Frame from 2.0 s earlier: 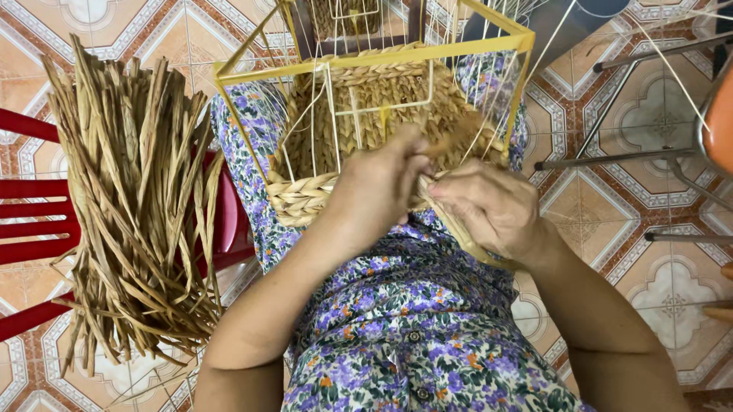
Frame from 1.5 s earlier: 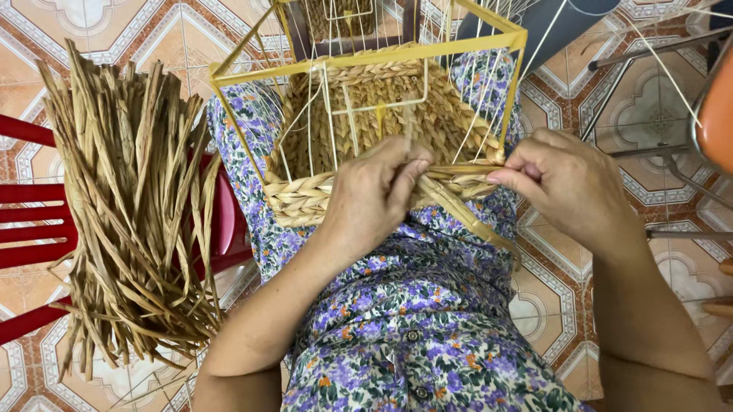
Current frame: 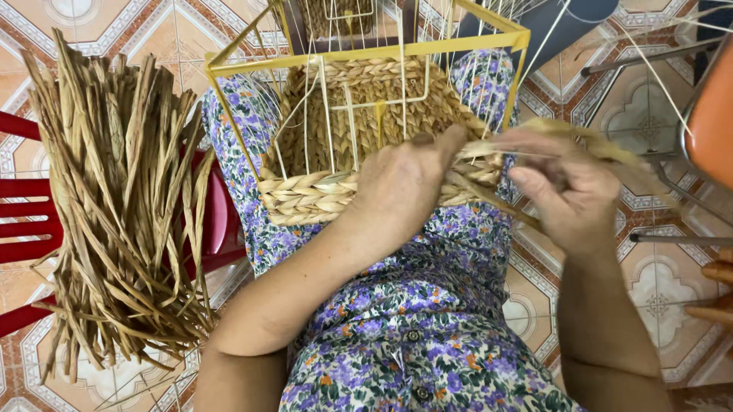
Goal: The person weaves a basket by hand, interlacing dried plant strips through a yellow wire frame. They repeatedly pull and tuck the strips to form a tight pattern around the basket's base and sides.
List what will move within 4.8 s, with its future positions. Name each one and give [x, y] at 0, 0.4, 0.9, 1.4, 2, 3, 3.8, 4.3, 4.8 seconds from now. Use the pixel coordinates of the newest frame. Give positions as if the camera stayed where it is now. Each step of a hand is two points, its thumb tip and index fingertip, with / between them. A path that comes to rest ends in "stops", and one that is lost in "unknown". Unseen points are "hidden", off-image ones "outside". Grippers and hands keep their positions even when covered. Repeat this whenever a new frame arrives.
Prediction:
woven basket with yellow wire frame: [376, 126] [373, 119] [373, 121] [374, 119] [377, 120] [390, 116] [369, 116] stops
long dried plant strip: hidden hidden hidden hidden hidden hidden [30, 155] [556, 204] [546, 182]
left hand: [438, 155]/[459, 129] [447, 144]/[444, 148] [464, 184]/[470, 144] [468, 144]/[465, 132] [469, 157]/[472, 120] [16, 215]/[16, 210] [48, 177]/[60, 178] [387, 269]/[386, 255] [466, 165]/[465, 136]
right hand: [509, 173]/[507, 145] [525, 160]/[529, 158] [522, 193]/[514, 178] [480, 164]/[475, 159] [516, 161]/[525, 158] [550, 148]/[554, 126] [571, 131]/[562, 121] [726, 177]/[709, 150] [651, 197]/[660, 188]

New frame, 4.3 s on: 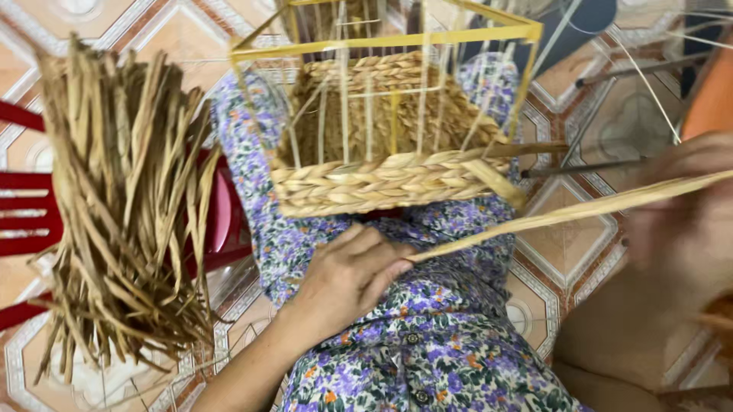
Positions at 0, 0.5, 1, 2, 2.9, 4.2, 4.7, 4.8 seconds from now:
woven basket with yellow wire frame: [389, 120] [385, 120] [382, 120] [383, 119] [376, 120] [375, 115] stops
long dried plant strip: [573, 212] [565, 190] [556, 168] [594, 109] [534, 218] [498, 246] [490, 250] [491, 252]
left hand: [405, 269]/[404, 255] [488, 170]/[488, 142] [481, 184]/[470, 180] [514, 189]/[495, 177] [494, 148]/[498, 139] [519, 160]/[518, 152] [513, 150]/[511, 123] [509, 125]/[515, 113]
right hand: outside/[719, 167] [662, 211]/[671, 202] [506, 168]/[506, 148] [533, 142]/[551, 126] [520, 100]/[510, 92] [524, 156]/[517, 145] [512, 140]/[532, 120] [511, 134]/[527, 114]

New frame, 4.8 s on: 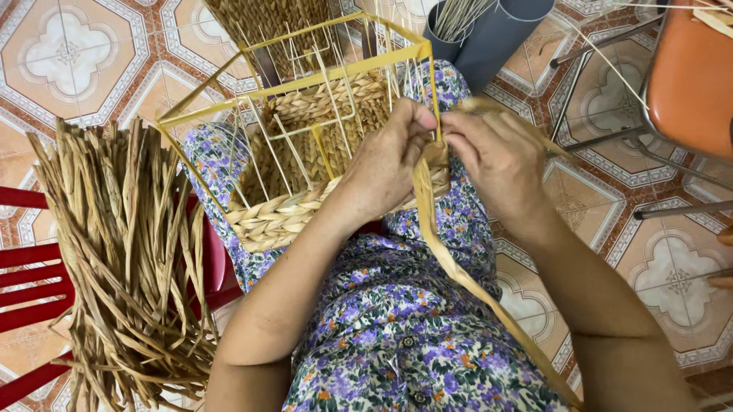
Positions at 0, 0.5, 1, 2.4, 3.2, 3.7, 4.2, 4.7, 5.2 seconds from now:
long dried plant strip: [442, 256] [450, 257] [471, 252] [373, 254] [283, 257] [387, 130] [260, 183] [298, 194] [244, 173]
left hand: [432, 129]/[434, 118] [433, 131]/[399, 67] [364, 221]/[372, 218] [345, 191]/[343, 178] [370, 174]/[379, 176] [384, 149]/[398, 144] [368, 197]/[379, 172] [351, 221]/[372, 154] [383, 176]/[367, 166]
right hand: [442, 135]/[448, 115] [439, 159]/[446, 109] [442, 158]/[452, 116] [428, 146]/[427, 139] [418, 183]/[401, 147] [418, 147]/[417, 131] [405, 151]/[392, 145] [417, 130]/[414, 122] [389, 149]/[389, 147]

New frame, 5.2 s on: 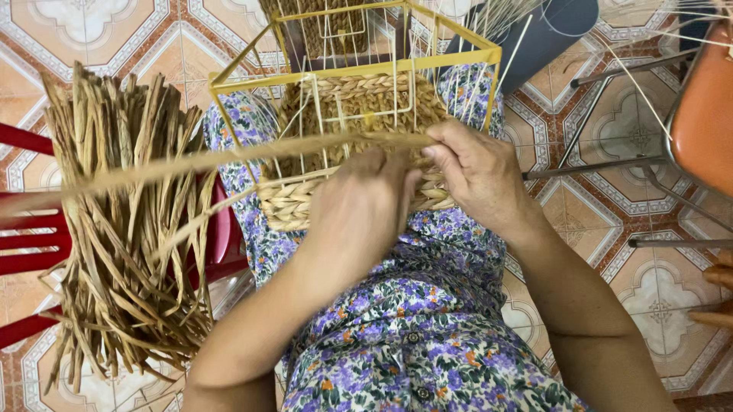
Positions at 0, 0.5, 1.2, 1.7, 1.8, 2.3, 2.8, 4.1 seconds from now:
long dried plant strip: [286, 149] [255, 175] [388, 181] [283, 159] [399, 140] [362, 235] [372, 181] [423, 128]
left hand: [428, 170]/[411, 159] [408, 194]/[409, 166] [356, 202]/[360, 179] [389, 174]/[384, 170] [397, 163]/[400, 164] [326, 194]/[318, 195] [354, 209]/[360, 187] [360, 153]/[352, 155]
right hand: [429, 146]/[429, 144] [421, 152]/[410, 145] [406, 181]/[403, 157] [417, 154]/[415, 144] [423, 150]/[421, 140] [408, 157]/[401, 151] [394, 188]/[385, 163] [400, 163]/[385, 154]

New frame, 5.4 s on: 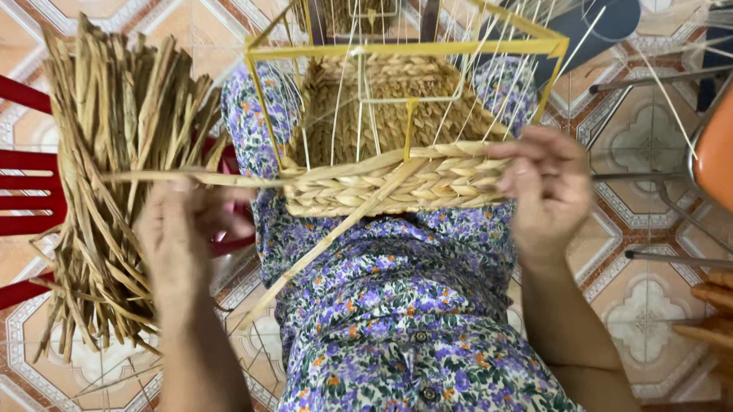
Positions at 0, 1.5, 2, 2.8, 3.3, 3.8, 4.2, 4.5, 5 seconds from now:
long dried plant strip: [349, 220] [392, 153] [278, 183] [305, 170] [379, 153] [346, 178] [299, 130] [229, 214] [327, 166]
left hand: [190, 178]/[225, 187] [403, 189]/[401, 175] [338, 215]/[348, 161] [326, 222]/[305, 192] [369, 172]/[365, 171] [312, 195]/[321, 174] [338, 156]/[331, 161] [349, 153]/[344, 154] [296, 166]/[282, 158]
right hand: [517, 160]/[526, 136] [407, 149]/[399, 140] [403, 150]/[401, 138] [373, 161]/[371, 150] [390, 154]/[385, 145] [365, 187]/[360, 161] [357, 153]/[356, 144] [368, 139]/[361, 130] [338, 138]/[346, 135]

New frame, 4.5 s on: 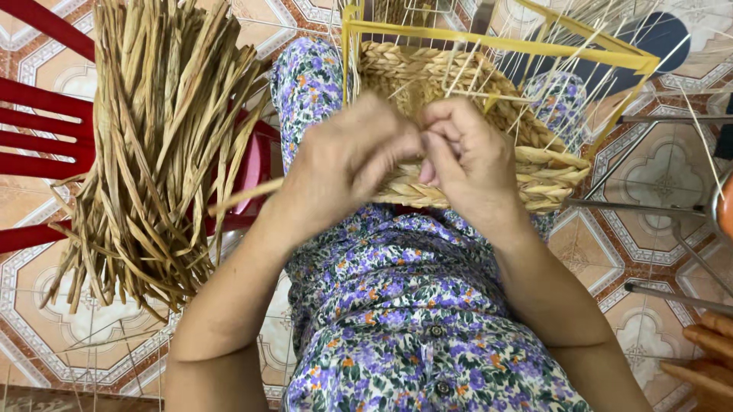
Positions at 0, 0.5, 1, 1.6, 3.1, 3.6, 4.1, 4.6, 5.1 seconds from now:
long dried plant strip: [269, 187] [371, 153] [370, 157] [377, 147] [355, 158] [423, 100] [337, 152] [355, 150] [336, 157]
left hand: [413, 141]/[406, 142] [347, 148]/[336, 137] [344, 150]/[338, 141] [358, 144]/[339, 138] [329, 172]/[328, 161] [375, 143]/[360, 133] [343, 156]/[316, 124] [314, 168]/[329, 142] [323, 161]/[317, 138]
right hand: [422, 132]/[417, 122] [394, 126]/[404, 124] [433, 111]/[438, 103] [425, 106]/[448, 117] [360, 167]/[357, 136] [403, 136]/[399, 123] [373, 144]/[370, 137] [404, 159]/[414, 121] [340, 166]/[340, 144]

